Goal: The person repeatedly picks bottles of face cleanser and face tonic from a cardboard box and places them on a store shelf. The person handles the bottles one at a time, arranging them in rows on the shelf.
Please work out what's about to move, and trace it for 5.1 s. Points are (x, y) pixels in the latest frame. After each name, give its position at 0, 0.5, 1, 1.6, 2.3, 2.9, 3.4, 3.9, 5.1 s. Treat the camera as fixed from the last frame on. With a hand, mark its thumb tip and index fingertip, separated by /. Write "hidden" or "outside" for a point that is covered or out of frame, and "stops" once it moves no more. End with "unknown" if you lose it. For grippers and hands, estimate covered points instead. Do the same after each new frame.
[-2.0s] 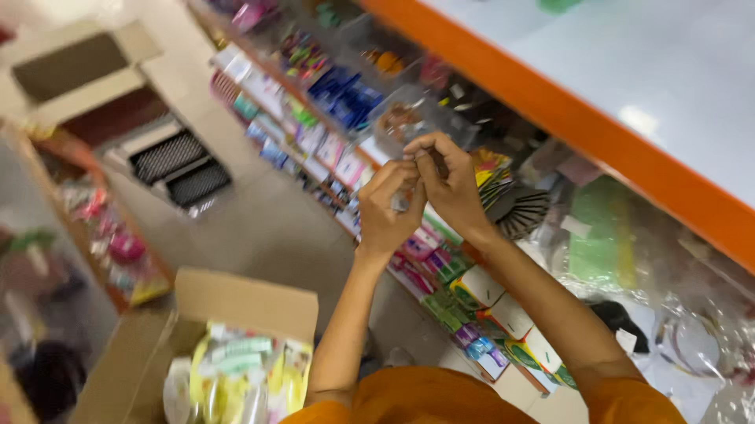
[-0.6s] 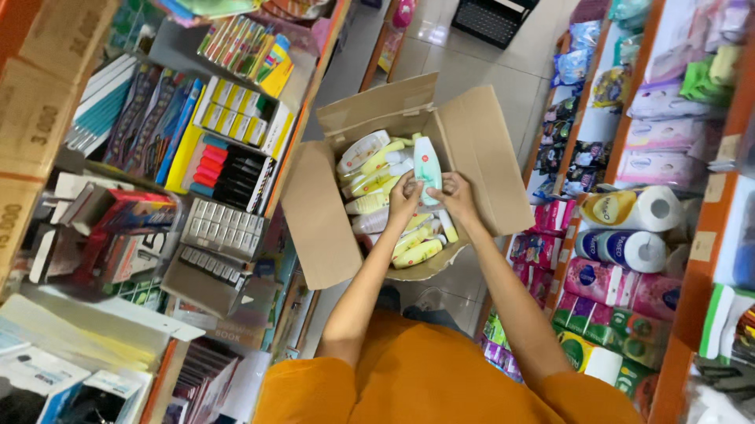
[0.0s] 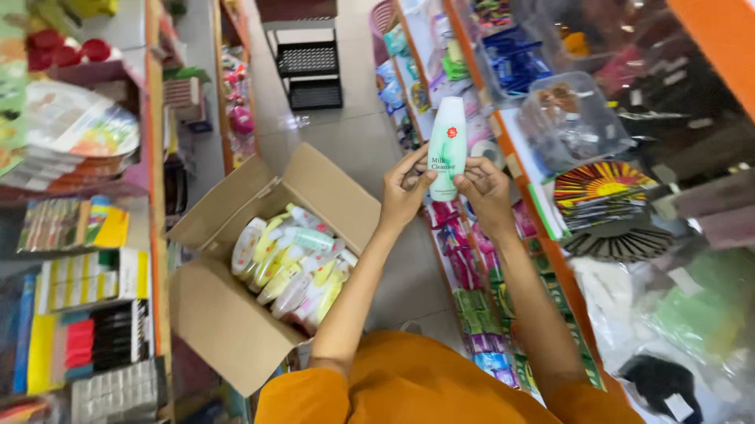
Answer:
green milk cleanser bottle with white cap: (447, 148) outside (738, 39) (292, 237) (294, 242) (292, 238) (292, 238) hidden hidden
yellow milk cleanser bottle: hidden hidden hidden hidden hidden hidden (301, 241) (283, 221) (582, 74)
left hand: (440, 168)/(431, 142) (741, 133)/outside (645, 109)/(653, 71) (314, 240)/(294, 243) (274, 278)/(262, 278) (313, 283)/(313, 270) (306, 257)/(304, 250) (276, 238)/(309, 238) (546, 107)/(556, 102)
right hand: (453, 175)/(456, 160) (734, 158)/outside (632, 130)/(649, 103) (316, 242)/(311, 232) (325, 262)/(313, 262) (323, 272)/(319, 270) (307, 224)/(306, 226) (279, 215)/(279, 208) (572, 87)/(608, 36)

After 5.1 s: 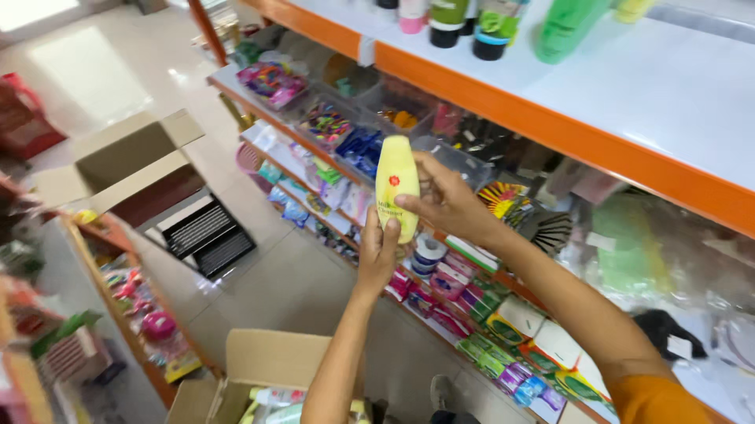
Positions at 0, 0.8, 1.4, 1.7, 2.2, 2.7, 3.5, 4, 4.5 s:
yellow milk cleanser bottle: (398, 188) outside outside outside outside outside outside hidden hidden
left hand: (391, 220)/(398, 206) (655, 77)/(646, 32) (664, 45)/(646, 43) (657, 51)/(644, 19) (659, 61)/(636, 21) (660, 67)/(637, 17) (651, 77)/(631, 79) (407, 216)/(411, 197) outside
right hand: (397, 201)/(396, 154) outside outside outside (630, 9)/outside (633, 9)/outside (641, 20)/outside (420, 180)/(430, 163) (264, 423)/(258, 414)

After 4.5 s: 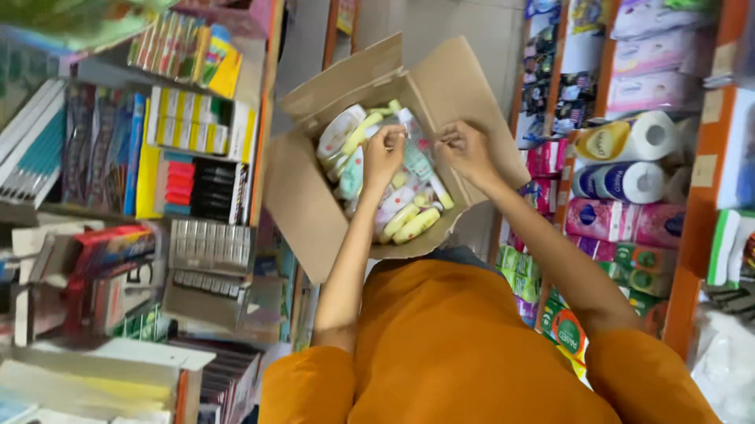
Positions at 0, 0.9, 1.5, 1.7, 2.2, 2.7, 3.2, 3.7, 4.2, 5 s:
white lotion bottle with yellow cap: hidden hidden (415, 164) (419, 159) (417, 193) (414, 190) (414, 190) hidden hidden hidden
yellow milk cleanser bottle: hidden hidden hidden hidden hidden hidden (370, 132) (507, 94) outside hidden
left hand: (404, 135)/(407, 129) (408, 197)/(408, 186) (395, 159)/(425, 170) (400, 153)/(431, 171) (376, 164)/(376, 153) (378, 169)/(371, 158) (364, 95)/(372, 99) (513, 65)/(509, 35) outside outside
right hand: (440, 144)/(442, 132) (423, 207)/(417, 200) (423, 144)/(431, 145) (425, 131)/(434, 137) (407, 185)/(413, 171) (417, 171)/(417, 158) (385, 147)/(379, 135) (502, 120)/(500, 106) outside unknown

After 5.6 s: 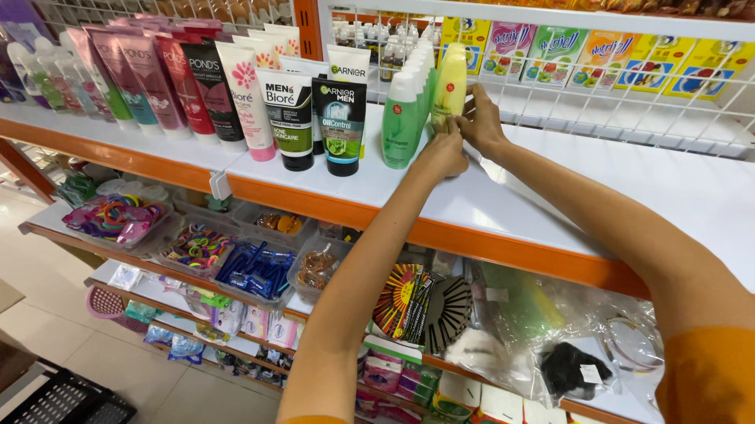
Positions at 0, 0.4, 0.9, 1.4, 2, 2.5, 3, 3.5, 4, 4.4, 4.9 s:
yellow milk cleanser bottle: hidden hidden hidden hidden hidden hidden hidden outside outside outside (251, 386)
left hand: (465, 159)/(449, 119) (460, 160)/(446, 119) (460, 159)/(447, 118) (461, 158)/(451, 116) (290, 422)/(264, 389) outside outside outside outside outside (253, 395)/(235, 366)
right hand: (455, 116)/(460, 97) (452, 115)/(460, 97) (453, 115)/(463, 97) (457, 122)/(470, 102) (280, 400)/(268, 383) outside outside outside outside outside (270, 416)/(253, 401)

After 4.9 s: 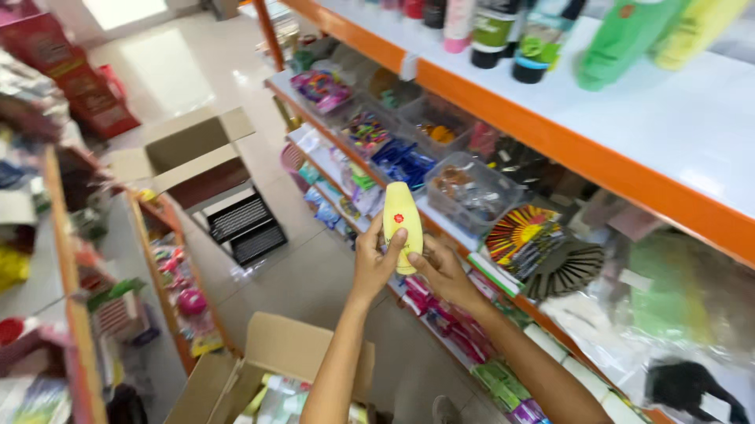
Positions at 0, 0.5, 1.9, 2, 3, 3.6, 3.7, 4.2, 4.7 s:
yellow milk cleanser bottle: (402, 227) outside outside outside hidden hidden hidden hidden hidden
left hand: (403, 232)/(395, 209) (717, 103)/(698, 55) (688, 106)/(687, 49) (690, 105)/(687, 49) (417, 256)/(412, 224) outside outside outside outside
right hand: (408, 254)/(399, 239) (684, 124)/(718, 103) (690, 55)/(737, 26) (692, 57)/(738, 28) (407, 243)/(416, 226) outside outside outside outside

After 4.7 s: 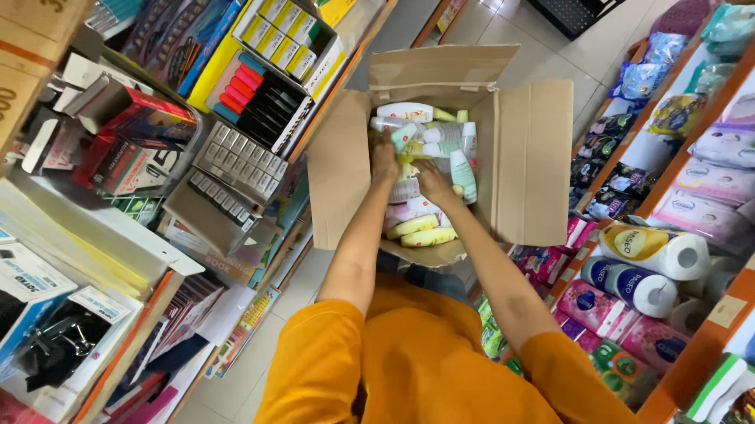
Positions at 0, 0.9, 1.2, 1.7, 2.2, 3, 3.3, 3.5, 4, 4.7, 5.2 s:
yellow milk cleanser bottle with white cap: hidden hidden (411, 186) (477, 163) (501, 154) outside outside outside hidden hidden hidden
pale green bottle with red logo: (397, 154) (384, 137) (382, 142) (384, 162) (384, 162) (384, 162) hidden hidden hidden hidden hidden
left hand: (395, 159)/(386, 134) (398, 146)/(373, 135) (397, 154)/(373, 141) (442, 153)/(448, 133) (483, 177)/(464, 153) (749, 284)/outside outside outside unknown
right hand: (417, 175)/(409, 163) (380, 200)/(392, 175) (406, 199)/(420, 174) (506, 146)/(457, 124) (533, 141)/(486, 111) outside outside outside unknown

